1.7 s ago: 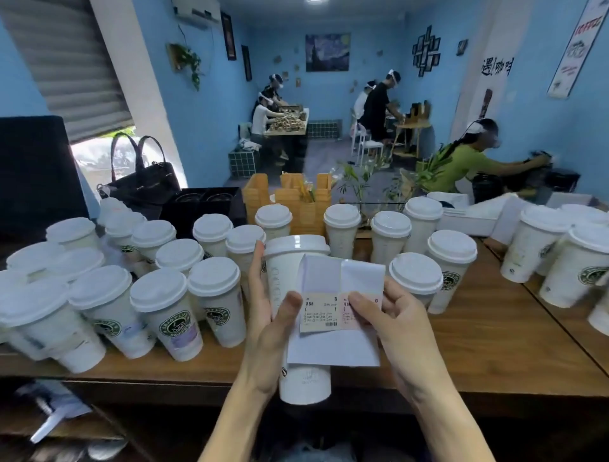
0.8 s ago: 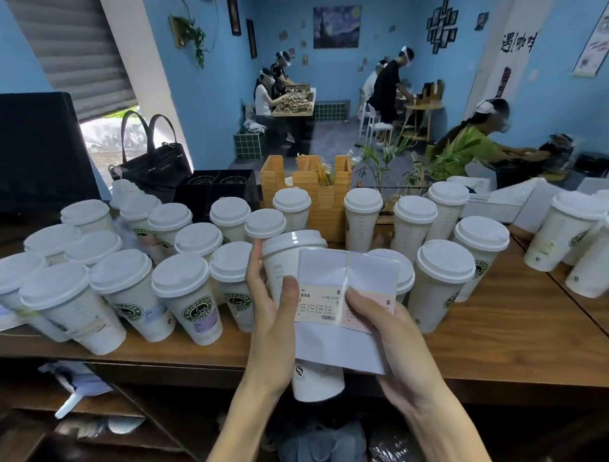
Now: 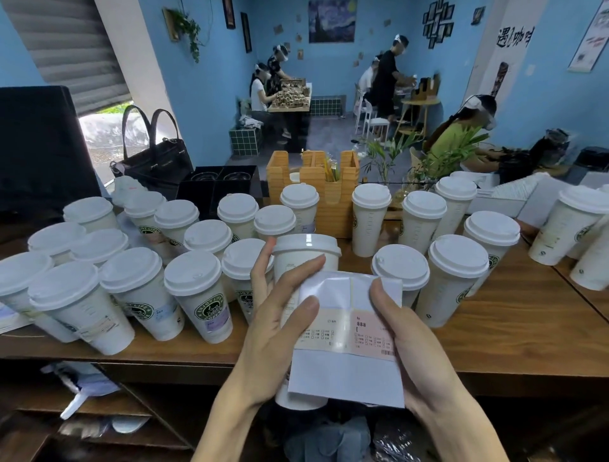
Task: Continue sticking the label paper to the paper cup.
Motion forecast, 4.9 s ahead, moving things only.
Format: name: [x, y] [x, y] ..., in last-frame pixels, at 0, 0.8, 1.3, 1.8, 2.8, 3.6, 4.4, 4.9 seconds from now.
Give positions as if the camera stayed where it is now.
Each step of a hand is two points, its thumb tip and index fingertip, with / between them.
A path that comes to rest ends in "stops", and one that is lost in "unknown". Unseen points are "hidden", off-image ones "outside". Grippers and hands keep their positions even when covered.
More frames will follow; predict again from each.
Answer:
white lidded paper cup: [303, 310] [292, 312] [294, 319] [297, 321] [314, 318] [320, 307] [306, 303] [309, 300]
white label backing sheet: [347, 339] [334, 335] [329, 326] [326, 342] [334, 359] [332, 358] [312, 351] [318, 350]
beige printed label: [322, 330] [309, 339] [313, 325] [311, 323] [314, 299] [314, 298] [294, 289] [292, 284]
pink printed label: [374, 335] [346, 330] [359, 324] [359, 314] [360, 298] [365, 300] [338, 286] [336, 280]
left hand: [320, 303]/[327, 262] [306, 294]/[302, 282] [317, 309]/[303, 254] [310, 297]/[302, 274] [315, 288]/[312, 273] [317, 287]/[317, 270] [288, 287]/[300, 270] [290, 284]/[300, 265]
right hand: [374, 283]/[334, 290] [321, 320]/[306, 306] [343, 304]/[324, 305] [328, 305]/[331, 301] [335, 288]/[342, 287] [330, 295]/[333, 283] [323, 306]/[316, 273] [325, 305]/[318, 264]

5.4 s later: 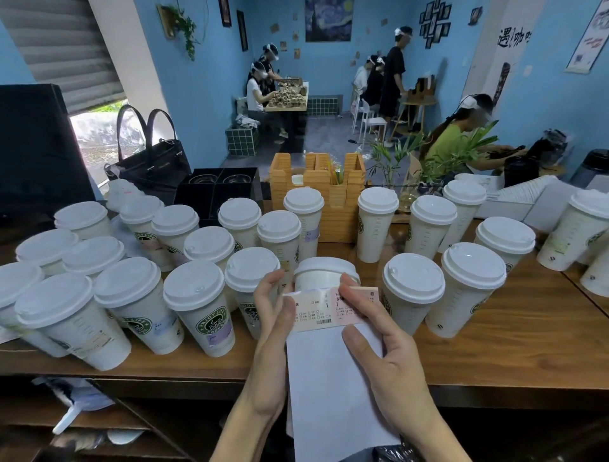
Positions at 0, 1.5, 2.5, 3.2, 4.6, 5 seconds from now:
white lidded paper cup: [324, 319] [328, 284] [326, 296] [331, 297] [333, 269] [333, 269]
white label backing sheet: [338, 376] [385, 360] [405, 357] [409, 352] [390, 334] [389, 332]
beige printed label: [310, 310] [364, 303] [383, 300] [385, 296] [369, 257] [375, 256]
pink printed label: [357, 305] [408, 304] [431, 300] [434, 296] [413, 274] [410, 271]
left hand: [300, 302]/[291, 272] [347, 303]/[318, 255] [343, 310]/[306, 257] [324, 291]/[327, 257] [377, 276]/[371, 267] [367, 271]/[370, 262]
right hand: [338, 328]/[337, 292] [394, 321]/[396, 292] [415, 316]/[419, 287] [416, 310]/[418, 281] [394, 282]/[383, 270] [389, 276]/[384, 272]

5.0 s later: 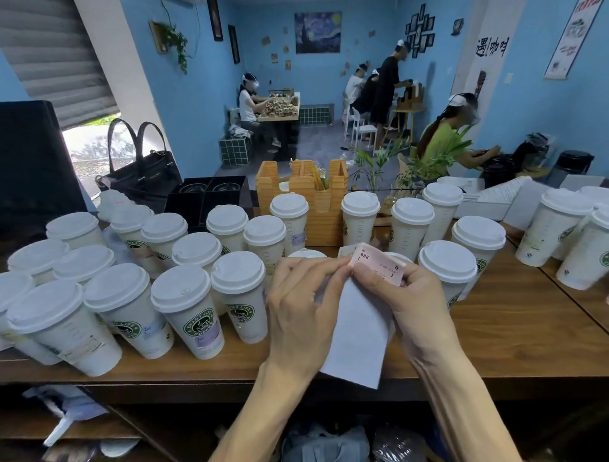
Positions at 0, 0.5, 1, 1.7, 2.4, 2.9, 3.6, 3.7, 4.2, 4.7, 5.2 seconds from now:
white label backing sheet: [360, 322] [353, 324] [361, 329] [360, 318] [358, 320] [361, 336] [380, 349] [384, 348] [390, 357] [391, 366] [422, 350]
beige printed label: [346, 252] [345, 254] [341, 253] [350, 257] [346, 260] [342, 268] [347, 288] [340, 286] [339, 303] [342, 303] [341, 289]
pink printed label: [378, 265] [378, 269] [379, 265] [381, 269] [380, 276] [383, 282] [389, 293] [393, 291] [401, 293] [401, 295] [437, 292]
left hand: [340, 267]/[342, 259] [337, 268]/[339, 263] [344, 270]/[341, 265] [342, 274]/[344, 269] [332, 275]/[338, 276] [354, 284]/[345, 279] [345, 296]/[351, 280] [338, 290]/[344, 278] [341, 284]/[355, 286] [331, 297]/[347, 288] [339, 276]/[358, 265]
right hand: [358, 270]/[354, 267] [354, 274]/[347, 271] [362, 268]/[347, 270] [351, 271]/[352, 277] [363, 282]/[351, 279] [363, 288]/[347, 276] [366, 297]/[355, 288] [375, 296]/[365, 288] [381, 304]/[370, 295] [381, 303]/[369, 294] [423, 298]/[410, 292]

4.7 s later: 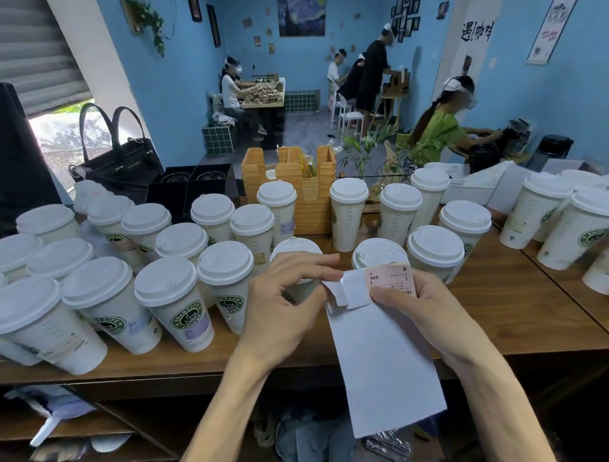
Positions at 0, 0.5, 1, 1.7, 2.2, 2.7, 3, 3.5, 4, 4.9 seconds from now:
white lidded paper cup: [298, 276] [298, 276] [298, 276] [298, 276] [298, 276] [298, 276] [298, 276] [294, 291] [300, 273] [315, 242]
white label backing sheet: [383, 351] [413, 334] [536, 326] [529, 334] [491, 329] [512, 328] stops
beige printed label: [333, 291] [332, 276] [406, 264] [507, 281] [493, 295] [419, 245] [290, 254] [252, 268] [266, 259] [314, 264]
pink printed label: [391, 280] [427, 276] [563, 275] [547, 295] [507, 301] stops
left hand: [321, 285]/[338, 275] [330, 263]/[348, 251] [400, 261]/[398, 228] [511, 276]/[506, 260] [494, 289]/[490, 279] [412, 233]/[405, 228] [277, 242]/[273, 237] [244, 255]/[239, 250] [252, 246]/[248, 243] [325, 254]/[311, 252]
right hand: [371, 289]/[360, 280] [414, 282]/[401, 277] [551, 276]/[539, 271] [541, 295]/[543, 293] [501, 298]/[520, 290] [448, 218]/[456, 201] [303, 250]/[306, 212] [274, 302]/[263, 237] [279, 269]/[284, 221] [281, 188]/[299, 178]

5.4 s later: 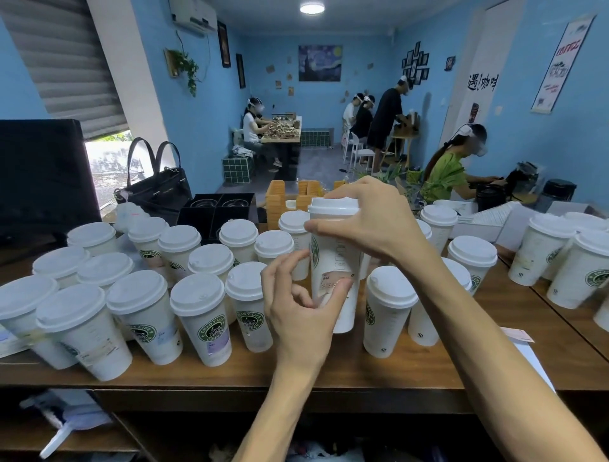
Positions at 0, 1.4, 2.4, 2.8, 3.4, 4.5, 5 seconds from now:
white lidded paper cup: [335, 264] [344, 274] [320, 264] [319, 265] [320, 268] [349, 268] [349, 268]
white lidded paper cup: [387, 311] [387, 311] [387, 311] [387, 311] [387, 311] [385, 281] [433, 301]
beige printed label: [336, 284] [346, 288] [324, 273] [318, 276] hidden [322, 291] [322, 291]
left hand: [347, 280]/[309, 250] [330, 280]/[320, 257] [351, 274]/[305, 240] [337, 274]/[304, 253] [323, 286]/[296, 266] [418, 277]/[368, 228] [475, 298]/[424, 238]
right hand: [305, 219]/[320, 207] [316, 223]/[331, 220] [301, 235]/[310, 206] [304, 257]/[314, 227] [310, 256]/[322, 240] [467, 222]/[466, 213] [521, 325]/[524, 316]

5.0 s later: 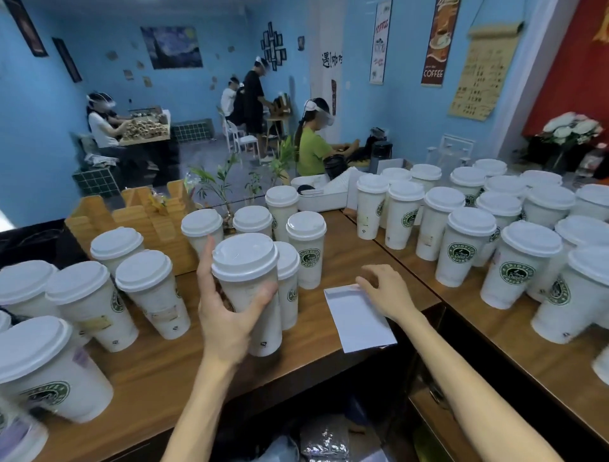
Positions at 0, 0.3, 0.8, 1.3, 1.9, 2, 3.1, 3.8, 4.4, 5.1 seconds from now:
white lidded paper cup: [251, 295] [257, 299] [258, 306] [216, 327] [188, 335] [189, 334] [191, 345] [194, 346] [195, 350] [192, 344]
white label backing sheet: [359, 317] [361, 317] [347, 317] [273, 323] [234, 326] [237, 327] [235, 337] [237, 338] [245, 342] [246, 341]
pink printed label: [359, 290] [360, 290] [354, 279] [288, 257] [250, 269] [255, 269] [261, 280] [263, 280] [262, 286] [254, 285]
left hand: [273, 285]/[216, 235] [278, 290]/[220, 243] [278, 286]/[215, 235] [233, 293]/[190, 239] [193, 304]/[145, 259] [193, 304]/[147, 258] [202, 324]/[153, 260] [201, 325]/[161, 260] [201, 327]/[163, 261] [195, 322]/[155, 262]
right hand: [359, 279]/[362, 270] [357, 290]/[363, 279] [353, 274]/[359, 273] [293, 249]/[299, 241] [252, 264]/[263, 247] [243, 272]/[245, 259] [245, 274]/[243, 269] [238, 278]/[243, 264] [256, 279]/[251, 268] [251, 280]/[258, 285]

